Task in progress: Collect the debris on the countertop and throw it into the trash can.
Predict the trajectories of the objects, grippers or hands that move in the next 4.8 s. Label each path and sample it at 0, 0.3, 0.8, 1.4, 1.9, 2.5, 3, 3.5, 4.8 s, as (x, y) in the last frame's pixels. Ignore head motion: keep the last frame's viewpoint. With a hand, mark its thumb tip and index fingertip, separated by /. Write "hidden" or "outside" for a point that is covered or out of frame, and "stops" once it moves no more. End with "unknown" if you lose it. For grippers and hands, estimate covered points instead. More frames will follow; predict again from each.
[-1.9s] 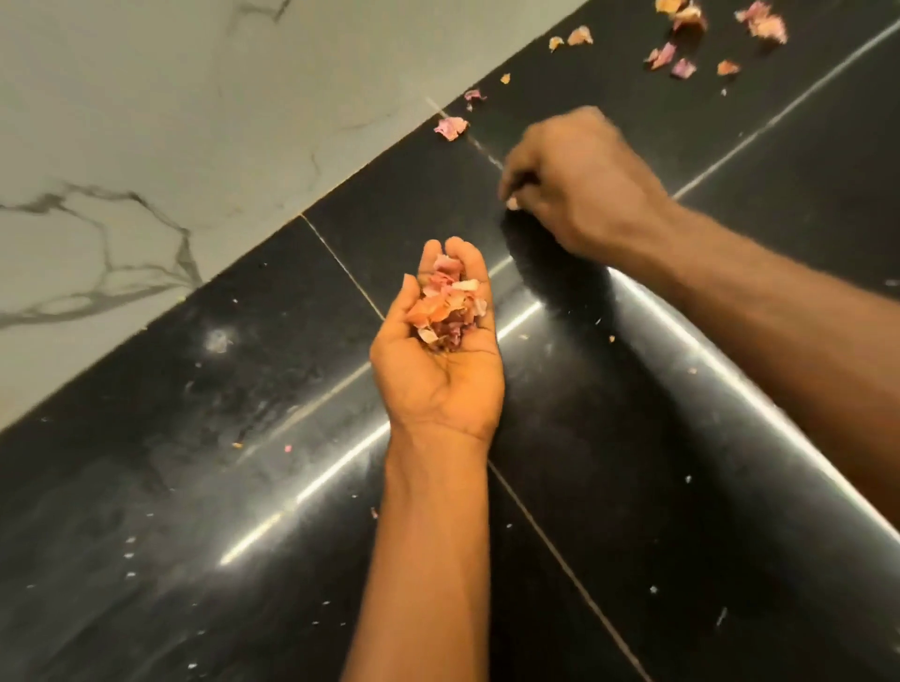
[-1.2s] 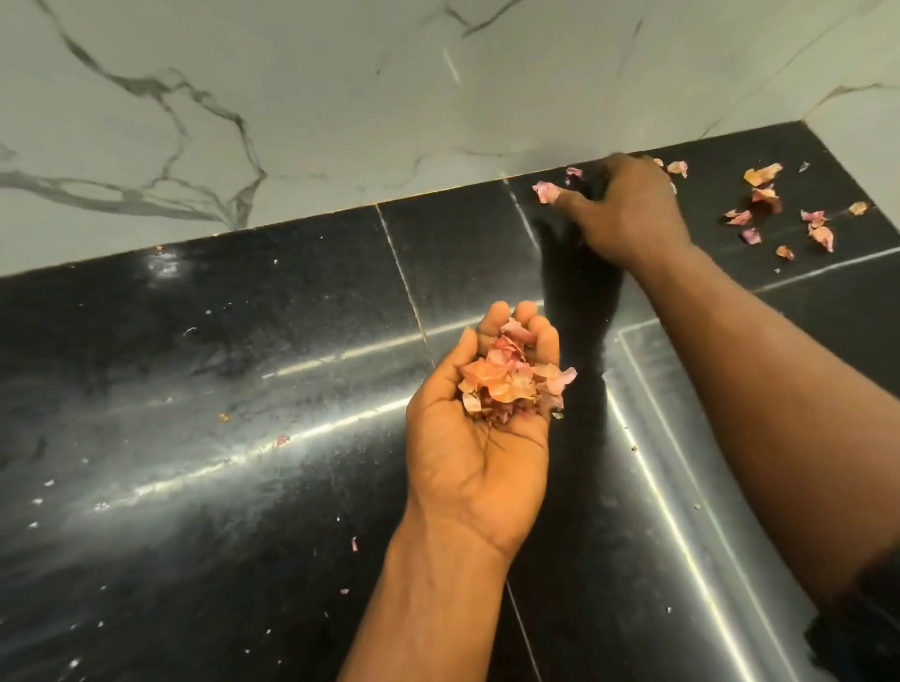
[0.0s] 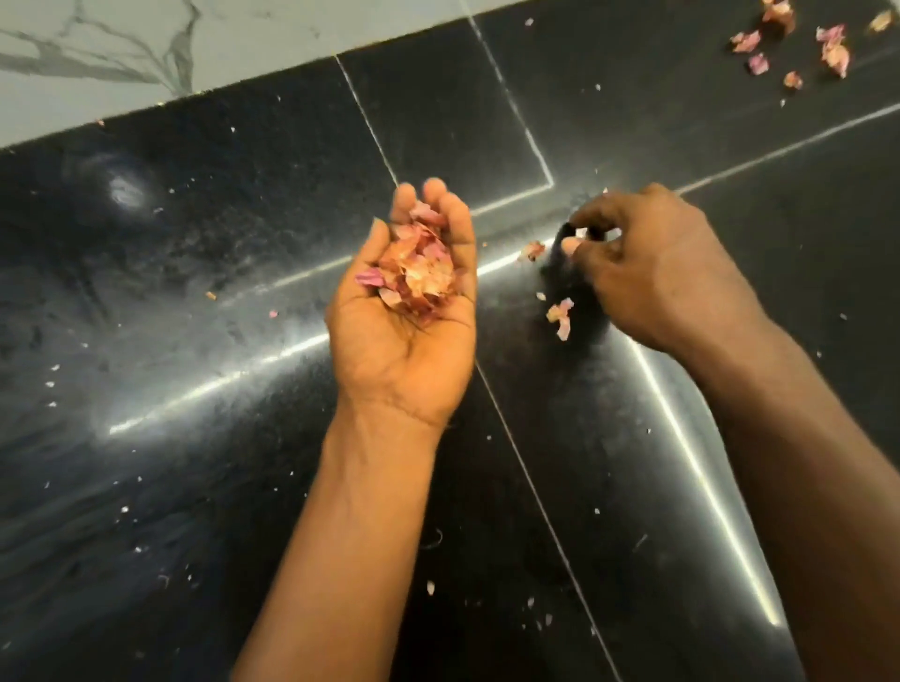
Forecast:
bunch of onion peels: (413, 267) (363, 274) (385, 372) (537, 426) (662, 366) (683, 293) (721, 256) (734, 243) (752, 215)
pink and cream onion peel: (834, 52) (834, 52) (834, 52) (834, 52) (834, 52) (834, 52) (834, 52) (834, 52) (874, 145)
left hand: (400, 227)/(429, 201) (355, 282)/(377, 239) (370, 332)/(407, 307) (546, 382)/(591, 370) (657, 321)/(713, 304) (679, 247)/(735, 228) (728, 214)/(772, 198) (737, 201)/(789, 183) (773, 172)/(810, 159)
right hand: (568, 238)/(570, 229) (520, 339)/(522, 268) (516, 299)/(490, 264) (682, 527)/(588, 459) (844, 165)/(849, 128) (808, 158)/(788, 157) (839, 222)/(807, 207) (801, 192)/(779, 178) (881, 133)/(884, 116)

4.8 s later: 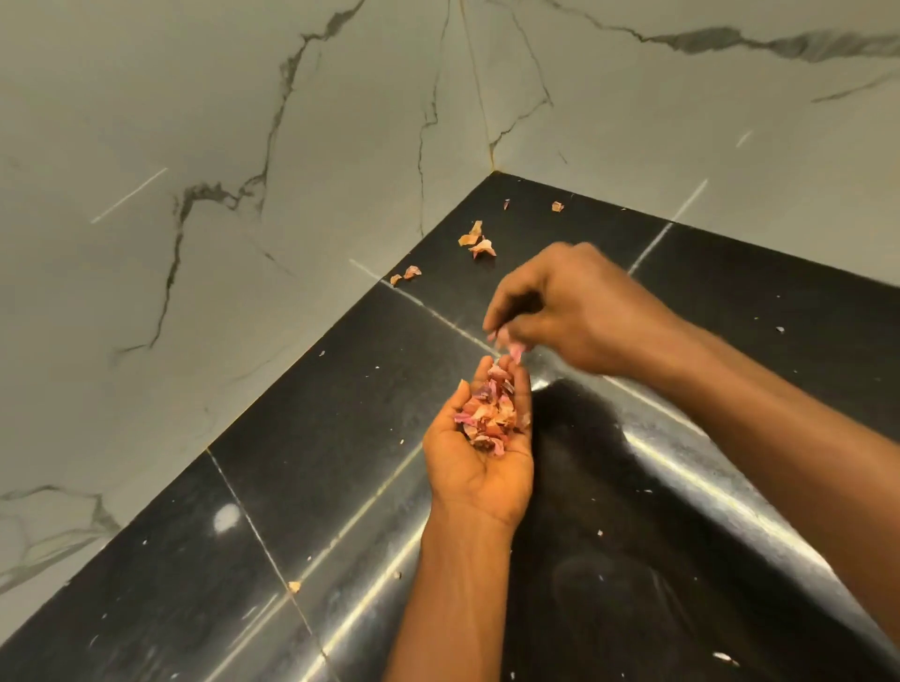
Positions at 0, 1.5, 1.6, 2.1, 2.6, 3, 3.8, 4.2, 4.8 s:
bunch of onion peels: (489, 413) (461, 503) (463, 497) (461, 442) (455, 417) (420, 436) (363, 499) (331, 500) outside
left hand: (478, 380)/(502, 355) (447, 463)/(467, 434) (450, 460)/(473, 431) (453, 411)/(468, 385) (449, 392)/(460, 369) (406, 410)/(419, 382) (354, 471)/(367, 442) (314, 478)/(319, 446) outside/(263, 649)
right hand: (505, 336)/(490, 333) (540, 437)/(529, 435) (531, 428)/(512, 430) (488, 261)/(483, 241) (447, 348)/(428, 352) (434, 254)/(433, 230) (380, 424)/(364, 434) (367, 321)/(373, 298) (489, 508)/(504, 493)

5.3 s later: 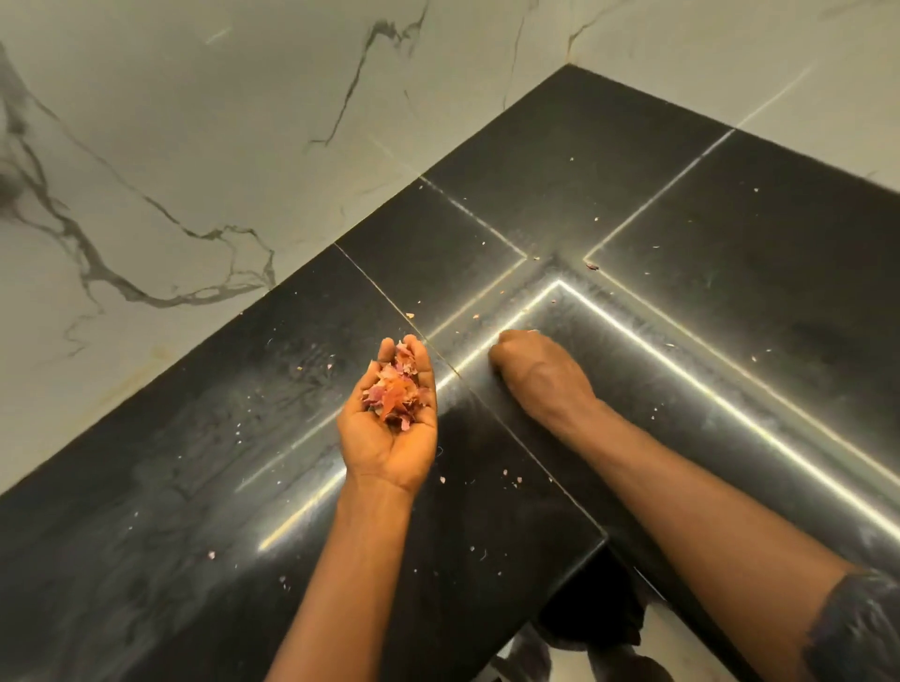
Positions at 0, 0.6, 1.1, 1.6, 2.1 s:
bunch of onion peels: (397, 389) (469, 415) (453, 469) (480, 483) outside
left hand: (387, 362)/(399, 341) (468, 386)/(480, 370) (452, 439)/(468, 422) (476, 457)/(494, 447) outside
right hand: (510, 375)/(504, 378) (523, 311)/(517, 307) (597, 299)/(580, 301) (471, 534)/(453, 512) outside/(618, 655)

